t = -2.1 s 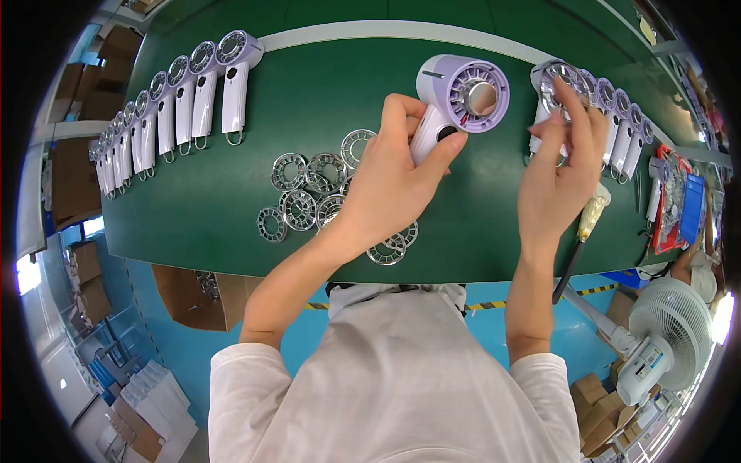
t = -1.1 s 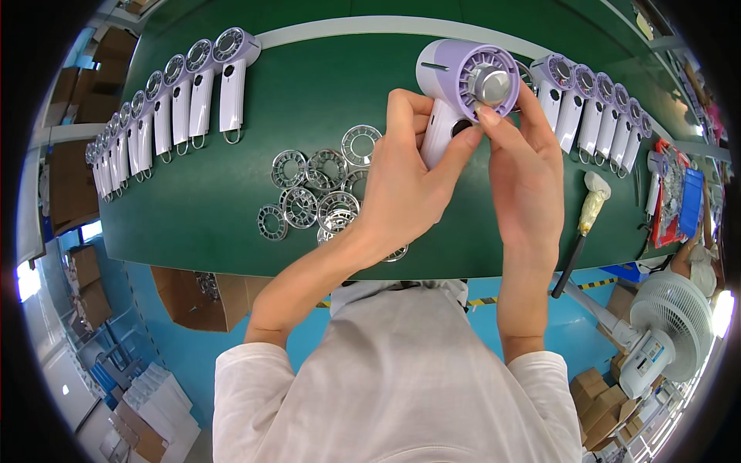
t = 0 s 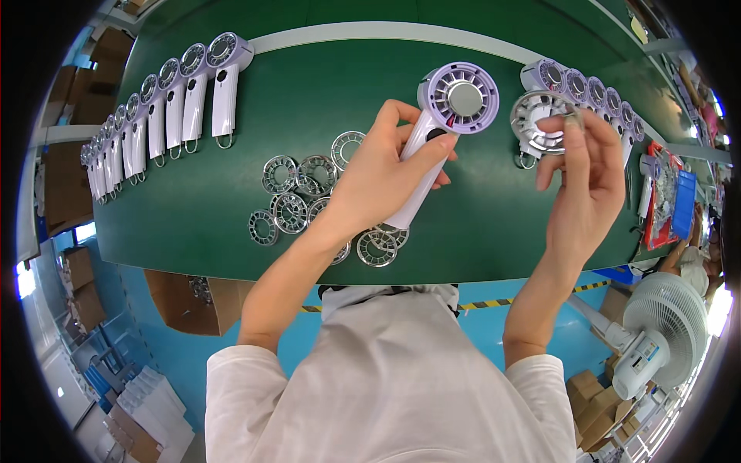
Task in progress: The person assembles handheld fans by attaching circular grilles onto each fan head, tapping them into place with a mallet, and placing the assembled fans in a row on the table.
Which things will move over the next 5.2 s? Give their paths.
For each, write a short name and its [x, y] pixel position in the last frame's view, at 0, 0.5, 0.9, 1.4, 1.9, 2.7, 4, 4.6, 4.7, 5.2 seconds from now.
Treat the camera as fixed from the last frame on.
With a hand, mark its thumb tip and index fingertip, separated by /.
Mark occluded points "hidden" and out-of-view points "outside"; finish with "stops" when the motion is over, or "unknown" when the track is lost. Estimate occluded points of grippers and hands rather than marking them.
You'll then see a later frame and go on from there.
lilac handheld fan: [433, 137] [441, 149] [439, 151] [437, 145] [438, 144] [427, 150] [417, 148] [335, 72] [323, 61] [344, 40]
chrome ring grille: [542, 122] [485, 124] [486, 130] [492, 137] [558, 102] [532, 142] [510, 153] [473, 109] [453, 92] outside
left hand: [455, 139]/[425, 129] [464, 162]/[433, 141] [466, 171]/[428, 144] [455, 146]/[432, 146] [466, 146]/[429, 146] [466, 156]/[413, 150] [442, 158]/[397, 151] [329, 49]/[343, 58] [338, 47]/[334, 43] [367, 43]/[343, 34]
right hand: [571, 125]/[574, 102] [501, 119]/[506, 100] [501, 120]/[504, 102] [501, 122]/[506, 108] [572, 100]/[562, 80] [556, 126]/[548, 99] [450, 160]/[475, 97] [459, 98]/[464, 81] [457, 79]/[456, 68] outside

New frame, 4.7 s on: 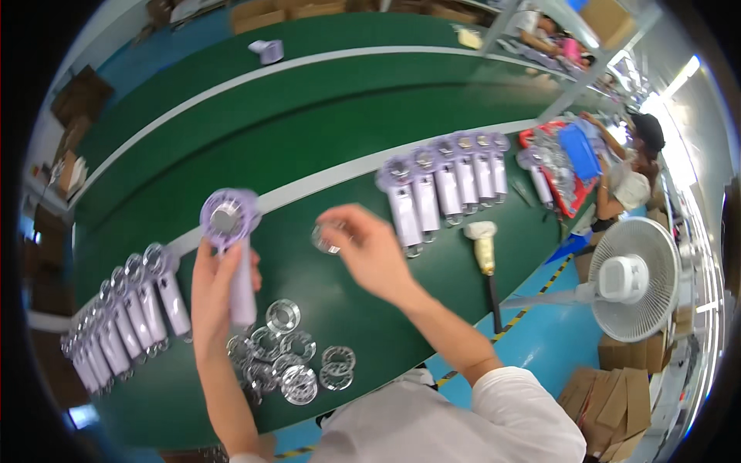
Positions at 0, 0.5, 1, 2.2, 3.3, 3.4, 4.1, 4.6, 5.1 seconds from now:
lilac handheld fan: [235, 252] [245, 227] [255, 231] [248, 228] [274, 259] stops
chrome ring grille: [331, 236] [256, 180] [242, 202] [254, 207] [278, 227] stops
mallet with padded head: [489, 272] [489, 272] [489, 272] [489, 272] [518, 258] [477, 242] [325, 212] [347, 219] [349, 239]
left hand: [240, 241]/[237, 232] [257, 228]/[240, 221] [270, 229]/[250, 227] [247, 218]/[250, 224] [277, 234]/[274, 250] [274, 237]/[271, 253] unknown
right hand: [329, 226]/[326, 215] [272, 161]/[276, 150] [259, 189]/[256, 173] [259, 201]/[255, 165] [516, 267]/[513, 266] [475, 249]/[469, 248] [342, 219]/[338, 207] [362, 227]/[358, 210] [362, 246]/[357, 228]

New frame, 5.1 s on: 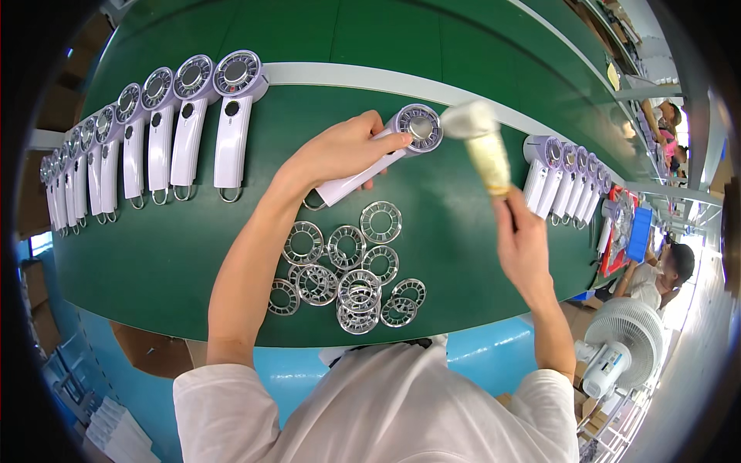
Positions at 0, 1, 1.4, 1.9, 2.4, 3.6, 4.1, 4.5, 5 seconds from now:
lilac handheld fan: [377, 156] [302, 113] [270, 117] [289, 148] stops
chrome ring grille: [418, 127] [327, 72] [287, 70] [296, 87] stops
mallet with padded head: [500, 192] [491, 215] [467, 213] [472, 215] [480, 227] stops
left hand: [413, 137]/[382, 147] [333, 116]/[296, 103] [296, 104]/[263, 101] outside unknown
right hand: [498, 203]/[499, 182] [488, 221]/[493, 212] [468, 219]/[475, 208] [488, 215]/[498, 205] unknown

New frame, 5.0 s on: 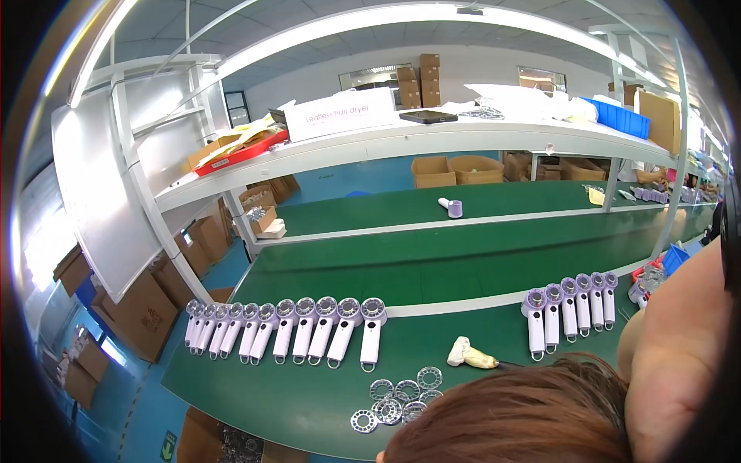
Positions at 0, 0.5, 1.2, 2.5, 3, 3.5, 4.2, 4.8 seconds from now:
left hand: outside [362, 427]/[386, 380] [409, 435]/[447, 416] [513, 438]/[530, 431] unknown
right hand: [623, 341]/[673, 248] [628, 332]/[676, 245] [617, 320]/[662, 245] [630, 332]/[665, 268] [646, 290]/[689, 213] [610, 254]/[642, 179] [551, 249]/[581, 188] [559, 306]/[574, 250]

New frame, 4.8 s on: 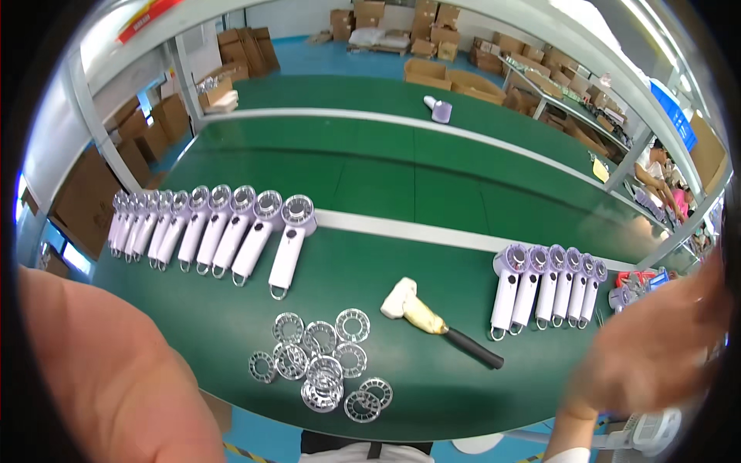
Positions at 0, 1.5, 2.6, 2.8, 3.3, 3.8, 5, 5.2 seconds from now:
lilac handheld fan: [506, 289] [509, 286] [332, 279] [335, 281] [360, 296] stops
chrome ring grille: [353, 325] [353, 325] [385, 319] [396, 288] hidden hidden hidden hidden
pile of chrome ring grilles: [308, 361] [381, 363] [369, 362] stops
left hand: [206, 407]/[109, 345] [410, 340]/[415, 317] [351, 278]/[351, 278] [352, 280]/[353, 282] [377, 311]/[376, 304] [382, 322]/[378, 307] [377, 315]/[377, 303] [377, 316]/[377, 303]
right hand: [590, 338]/[650, 256] [497, 294]/[519, 299] [392, 313]/[390, 298] [404, 295]/[397, 274] [380, 298]/[390, 247] [383, 300]/[391, 254] [375, 294]/[384, 247] [375, 294]/[385, 248]

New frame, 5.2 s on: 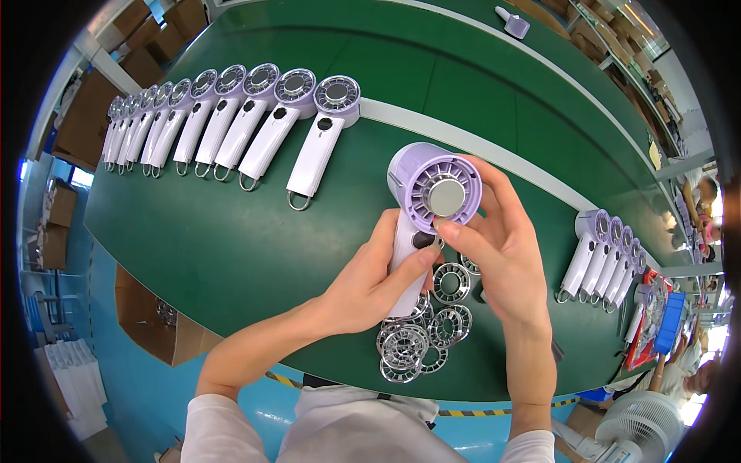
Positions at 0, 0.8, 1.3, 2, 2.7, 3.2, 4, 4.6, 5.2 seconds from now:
lilac handheld fan: [420, 231] [421, 234] [421, 234] [369, 188] [407, 235] [413, 239] [406, 216] [436, 192] [459, 214]
chrome ring grille: hidden hidden hidden [427, 233] [450, 213] [457, 221] [450, 188] [481, 175] [505, 220]
left hand: [431, 251]/[429, 231] [430, 256]/[429, 233] [429, 257]/[428, 229] [390, 190]/[386, 187] [430, 245]/[406, 231] [443, 253]/[412, 237] [429, 190]/[410, 213] [468, 191]/[442, 188] [478, 230]/[459, 207]
right hand: [440, 225]/[456, 159] [439, 231]/[458, 162] [439, 228]/[458, 162] [432, 230]/[433, 204] [462, 207]/[468, 184] [466, 213]/[470, 191] [470, 234]/[487, 177] [522, 297]/[549, 256] [484, 257]/[518, 183]

